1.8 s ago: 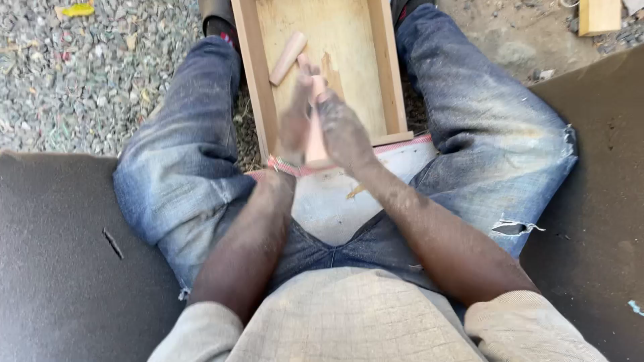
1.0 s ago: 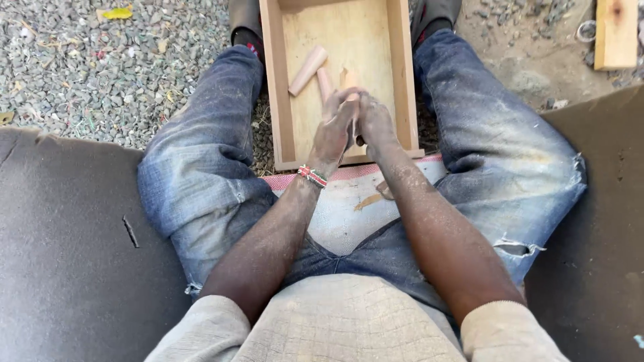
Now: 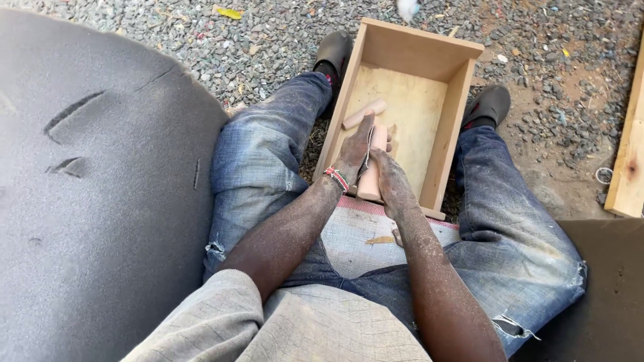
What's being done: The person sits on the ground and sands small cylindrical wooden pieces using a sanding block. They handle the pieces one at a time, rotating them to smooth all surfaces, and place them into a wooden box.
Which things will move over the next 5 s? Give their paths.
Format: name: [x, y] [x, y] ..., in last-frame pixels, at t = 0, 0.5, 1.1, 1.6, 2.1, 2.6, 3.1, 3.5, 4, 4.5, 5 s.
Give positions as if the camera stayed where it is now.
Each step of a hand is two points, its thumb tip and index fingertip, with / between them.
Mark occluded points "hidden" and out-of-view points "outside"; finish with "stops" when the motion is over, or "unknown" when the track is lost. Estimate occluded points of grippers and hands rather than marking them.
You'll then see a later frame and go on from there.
tapered pale wooden cylinder: [373, 164] [384, 166] [388, 174] [381, 191] [399, 160] [378, 166] [390, 159] [403, 151] [364, 164] [358, 168] [357, 176]
dark grey sandpaper piece: [366, 153] [378, 156] [385, 166] [385, 163] [381, 155] [376, 147] [370, 147] [365, 148] [359, 149] [351, 151] [365, 163]
left hand: [369, 109]/[382, 127] [383, 141]/[387, 141] [390, 133]/[400, 136] [393, 128]/[404, 126] [403, 128]/[410, 119] [389, 124]/[400, 119] [396, 128]/[400, 118] [404, 149]/[401, 130] [381, 141]/[386, 121] [359, 141]/[363, 138] [376, 144]/[387, 146]
right hand: [376, 146]/[373, 152] [387, 147]/[380, 159] [397, 171]/[394, 141] [403, 190]/[395, 166] [413, 133]/[411, 137] [401, 138]/[396, 132] [410, 134]/[408, 119] [408, 137]/[415, 118] [365, 154]/[364, 141] [370, 148]/[370, 135] [367, 158]/[365, 144]

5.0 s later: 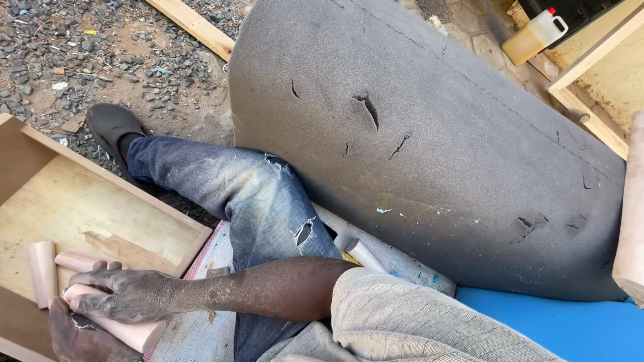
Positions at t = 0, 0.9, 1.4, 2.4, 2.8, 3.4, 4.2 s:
tapered pale wooden cylinder: [111, 317] [108, 284] [113, 324] [111, 277] [114, 314] [111, 326] [122, 278]
dark grey sandpaper piece: [82, 321] [125, 324] [80, 319] [127, 315] [91, 308] [71, 322] hidden
left hand: [54, 307]/[80, 277] [81, 301]/[93, 285] [81, 295]/[83, 283] [118, 299]/[100, 286] [111, 290]/[86, 277] [41, 300]/[48, 273] [101, 289]/[111, 274]
right hand: [86, 304]/[71, 289] [95, 273]/[74, 263] [114, 291]/[116, 293] [105, 269]/[95, 259] [81, 287]/[84, 284] [99, 323]/[81, 302] [108, 274]/[105, 270]

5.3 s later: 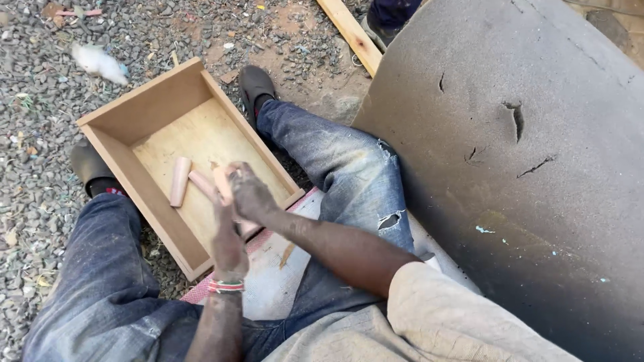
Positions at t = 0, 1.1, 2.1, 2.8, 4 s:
tapered pale wooden cylinder: [231, 198] [241, 147] [238, 183] [223, 239] [232, 231]
dark grey sandpaper piece: [235, 225] [205, 204] [223, 195] [198, 207] [215, 229]
left hand: [221, 205]/[215, 191] [184, 190]/[187, 166] [226, 194]/[219, 175] [178, 190]/[182, 178] [210, 206]/[206, 191]
right hand: [224, 189]/[223, 175] [244, 125]/[226, 145] [226, 162]/[232, 148] [217, 221]/[200, 204] [205, 214]/[204, 204]

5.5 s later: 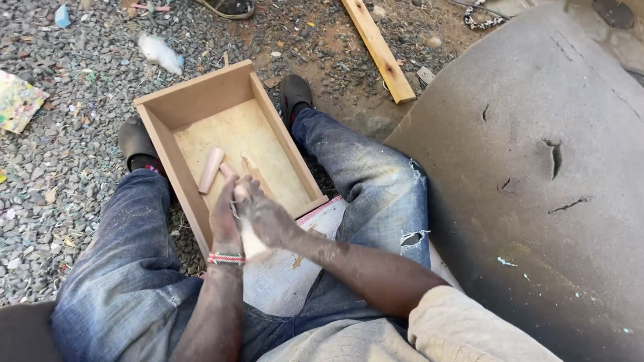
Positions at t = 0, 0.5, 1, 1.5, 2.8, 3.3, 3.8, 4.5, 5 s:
tapered pale wooden cylinder: [249, 223] [260, 218] [276, 195] [255, 196] [246, 209] [253, 194] [247, 218] [264, 222] [264, 182]
dark grey sandpaper piece: [234, 211] [243, 210] [277, 221] [247, 184] [225, 194] [254, 216] [232, 198] [242, 205] hidden
left hand: [234, 189]/[244, 187] [257, 184]/[265, 187] [270, 195]/[277, 182] [218, 159]/[222, 157] [216, 171]/[220, 159] [233, 179]/[245, 183] [217, 175]/[223, 164] [244, 182]/[247, 170] [249, 175]/[257, 167]
right hand: [249, 207]/[238, 195] [260, 199]/[252, 187] [263, 179]/[269, 162] [248, 187]/[237, 174] [231, 187]/[233, 173] [247, 183]/[240, 170] [243, 200]/[235, 184] [268, 206]/[256, 190] [261, 165]/[251, 157]

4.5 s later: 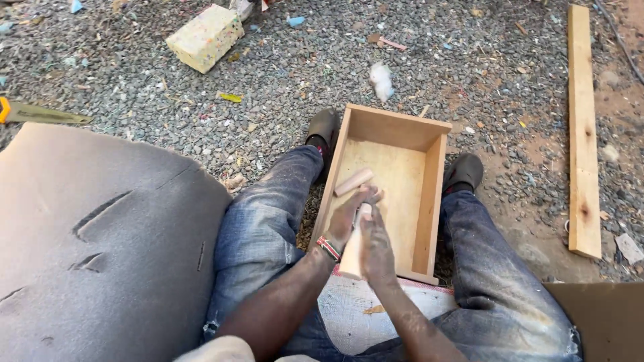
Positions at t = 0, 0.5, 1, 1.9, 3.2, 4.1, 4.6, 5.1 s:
tapered pale wooden cylinder: [357, 241] [385, 213] [373, 226] [372, 227] [377, 234] [388, 228] [403, 215] [414, 209]
dark grey sandpaper piece: [356, 218] hidden hidden [363, 202] hidden hidden hidden hidden
left hand: [371, 202]/[377, 195] [381, 200]/[385, 197] [376, 191]/[386, 194] [370, 181]/[382, 182] [377, 189]/[386, 184] [383, 184]/[394, 186] [395, 194]/[405, 199] [409, 200]/[416, 191]
right hand: [369, 231]/[368, 212] [392, 198]/[388, 187] [384, 210]/[383, 195] [380, 210]/[378, 190] [395, 221]/[385, 198] [401, 212]/[395, 195] [410, 196]/[409, 188] [421, 204]/[416, 188]

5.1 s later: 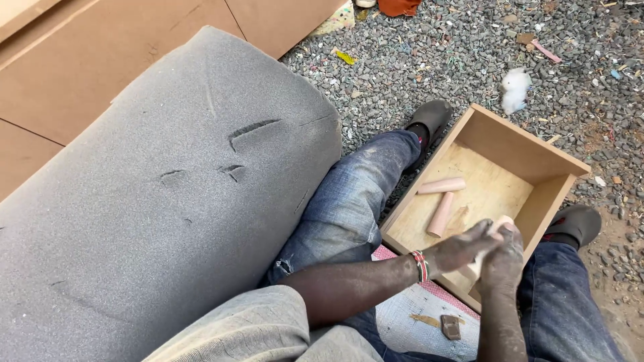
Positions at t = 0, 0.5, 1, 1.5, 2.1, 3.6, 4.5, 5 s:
tapered pale wooden cylinder: [486, 246] [457, 241] [437, 253] [466, 248] [456, 250] [462, 245] [427, 241] [423, 244]
left hand: [488, 235]/[499, 230] [475, 195]/[479, 189] [470, 210]/[477, 201] [475, 231]/[473, 216] [467, 241]/[476, 234] [466, 234]/[479, 237] [444, 219]/[452, 204] [453, 215]/[455, 204]
right hand: [497, 245]/[499, 227] [461, 246]/[459, 225] [460, 253]/[463, 225] [486, 235]/[483, 229] [473, 244]/[478, 233] [467, 240]/[473, 230] [437, 238]/[444, 222] [440, 238]/[444, 223]

